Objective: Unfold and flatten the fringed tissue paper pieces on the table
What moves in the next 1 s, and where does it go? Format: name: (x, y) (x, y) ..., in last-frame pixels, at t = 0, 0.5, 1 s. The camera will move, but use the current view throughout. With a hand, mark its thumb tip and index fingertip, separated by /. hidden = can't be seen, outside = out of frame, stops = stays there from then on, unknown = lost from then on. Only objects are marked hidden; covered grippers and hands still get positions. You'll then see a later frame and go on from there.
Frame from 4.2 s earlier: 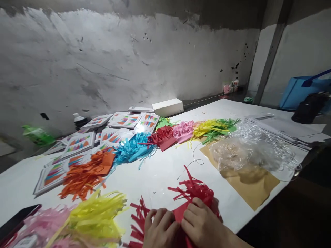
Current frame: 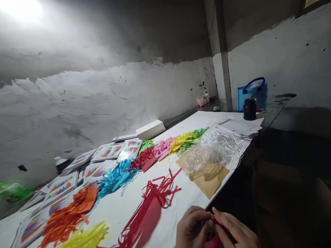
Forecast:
left hand: (211, 224)/(211, 218) (194, 173)/(196, 169) unknown

